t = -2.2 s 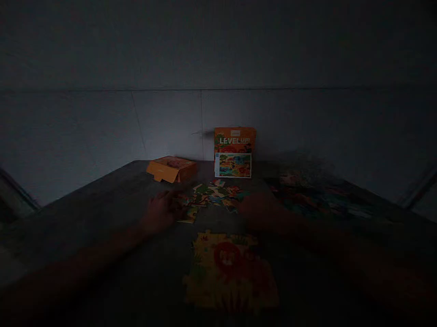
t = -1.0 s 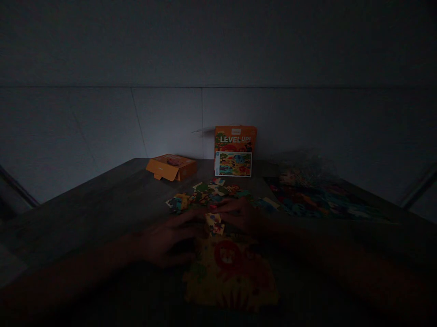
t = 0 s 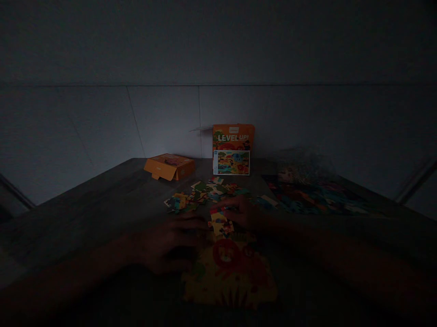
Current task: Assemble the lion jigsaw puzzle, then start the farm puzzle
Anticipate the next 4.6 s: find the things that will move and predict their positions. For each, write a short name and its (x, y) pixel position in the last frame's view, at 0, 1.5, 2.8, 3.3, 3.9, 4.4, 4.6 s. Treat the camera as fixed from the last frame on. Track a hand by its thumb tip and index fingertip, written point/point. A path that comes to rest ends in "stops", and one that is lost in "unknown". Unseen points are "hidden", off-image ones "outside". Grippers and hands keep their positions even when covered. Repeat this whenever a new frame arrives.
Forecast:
assembled lion puzzle section: (229, 270) (231, 276) (235, 274) (238, 276) stops
yellow and red animal puzzle piece: (221, 224) (218, 228) (193, 228) (194, 222) (198, 224) stops
left hand: (190, 269)/(214, 247) (196, 243)/(210, 208) (191, 236)/(197, 224) (196, 231)/(198, 224) (197, 225)/(201, 216) (195, 230)/(207, 228) (194, 230)/(207, 228)
right hand: (223, 213)/(210, 210) (231, 229)/(219, 215) (230, 244)/(222, 241) (231, 246)/(221, 243) stops

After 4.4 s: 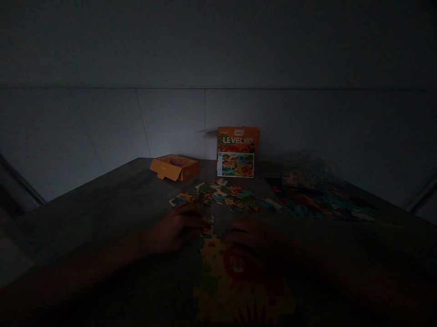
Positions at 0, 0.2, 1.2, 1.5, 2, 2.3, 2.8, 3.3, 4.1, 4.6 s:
yellow and red animal puzzle piece: (206, 225) (206, 226) (205, 218) (203, 214) (202, 213) (202, 213) (202, 213) (202, 213) (203, 213) (209, 221)
left hand: (200, 231)/(211, 229) (199, 230)/(211, 229) (198, 221)/(207, 219) (196, 216)/(204, 215) (185, 315)/(230, 275) (188, 293)/(226, 271) (184, 295)/(222, 272) (187, 291)/(221, 271) (198, 227)/(207, 218) (198, 233)/(211, 225)
right hand: (235, 249)/(225, 247) (235, 249)/(226, 247) (233, 250)/(228, 248) (235, 248)/(233, 251) (262, 194)/(258, 194) (257, 201)/(252, 199) (273, 188)/(265, 185) (256, 210)/(247, 209) (245, 208)/(246, 200) (247, 207)/(248, 203)

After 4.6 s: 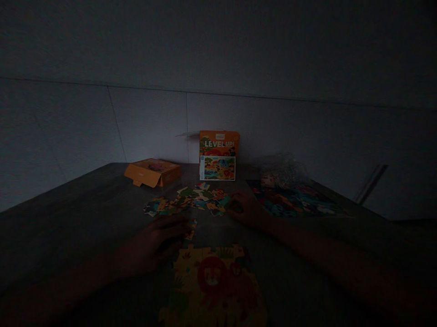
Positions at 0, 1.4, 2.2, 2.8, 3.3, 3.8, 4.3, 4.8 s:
blue and yellow puzzle piece: hidden hidden hidden hidden (191, 240) (211, 207) (215, 207) (215, 207)
left hand: (177, 244)/(192, 233) (175, 243)/(192, 234) (176, 235)/(189, 229) (164, 211)/(162, 205) (180, 259)/(189, 229) (170, 219)/(178, 200) (162, 214)/(163, 210) (156, 214)/(156, 217)
right hand: (229, 211)/(230, 206) (236, 190)/(239, 196) (229, 202)/(239, 206) (232, 202)/(236, 205) (220, 247)/(201, 244) (230, 220)/(215, 206) (232, 214)/(224, 212) (231, 214)/(226, 212)

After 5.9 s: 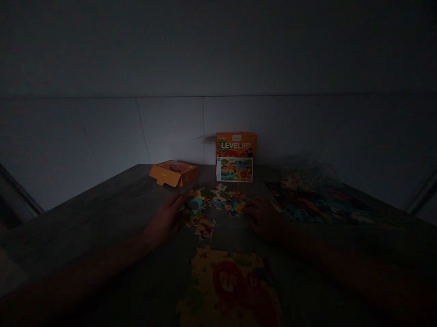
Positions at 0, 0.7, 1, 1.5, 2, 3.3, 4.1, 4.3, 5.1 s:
puzzle piece with brown tree: hidden hidden hidden hidden hidden (194, 212) (200, 212) (220, 247) (235, 253)
green and yellow puzzle piece: hidden (192, 217) hidden hidden hidden (175, 234) (175, 230) stops
left hand: (187, 209)/(194, 201) (177, 208)/(178, 202) (197, 228)/(205, 210) (197, 225)/(202, 213) (197, 224)/(201, 208) (193, 217)/(189, 213) (196, 212)/(191, 211) (212, 241)/(205, 244) (213, 289)/(239, 285)
right hand: (249, 216)/(244, 215) (249, 215)/(244, 215) (249, 215)/(243, 214) (249, 216)/(243, 217) (249, 240)/(241, 244) (249, 224)/(242, 225) (247, 229)/(234, 221) (233, 245)/(225, 225) (236, 259)/(225, 247)

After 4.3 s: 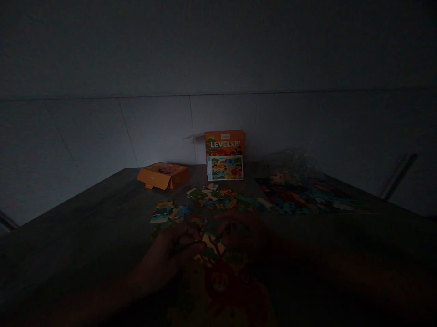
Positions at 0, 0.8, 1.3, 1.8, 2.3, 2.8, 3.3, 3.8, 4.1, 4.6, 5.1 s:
assembled lion puzzle section: (221, 291) (221, 291) (221, 291) (221, 291) (217, 289) (217, 289) (215, 284) stops
puzzle piece with brown tree: (211, 247) (225, 252) (230, 221) (232, 222) (234, 225) (232, 231) stops
left hand: (203, 243)/(196, 246) (205, 291)/(230, 283) outside/(224, 292) outside/(226, 285) outside/(216, 284) outside/(226, 282) outside/(225, 277) outside/(224, 270) outside/(224, 269) unknown
right hand: (223, 245)/(215, 225) (227, 258)/(216, 247) (231, 215)/(233, 213) (231, 217)/(230, 212) (231, 210)/(228, 207) (227, 226)/(228, 213) (227, 234)/(224, 227) (237, 242)/(228, 230) (239, 240)/(230, 232) (240, 242)/(231, 236) (240, 240)/(230, 236)

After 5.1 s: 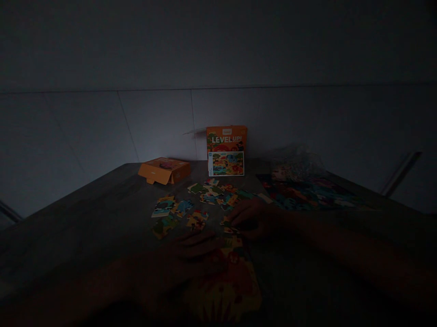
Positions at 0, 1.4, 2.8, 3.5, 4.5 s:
left hand: (181, 326)/(222, 262) (184, 323)/(225, 263) (185, 324)/(224, 263) (196, 314)/(232, 272) (191, 316)/(228, 271)
right hand: (241, 235)/(231, 230) (240, 235)/(229, 237) (243, 222)/(242, 230) (244, 226)/(244, 232) (244, 214)/(241, 220)

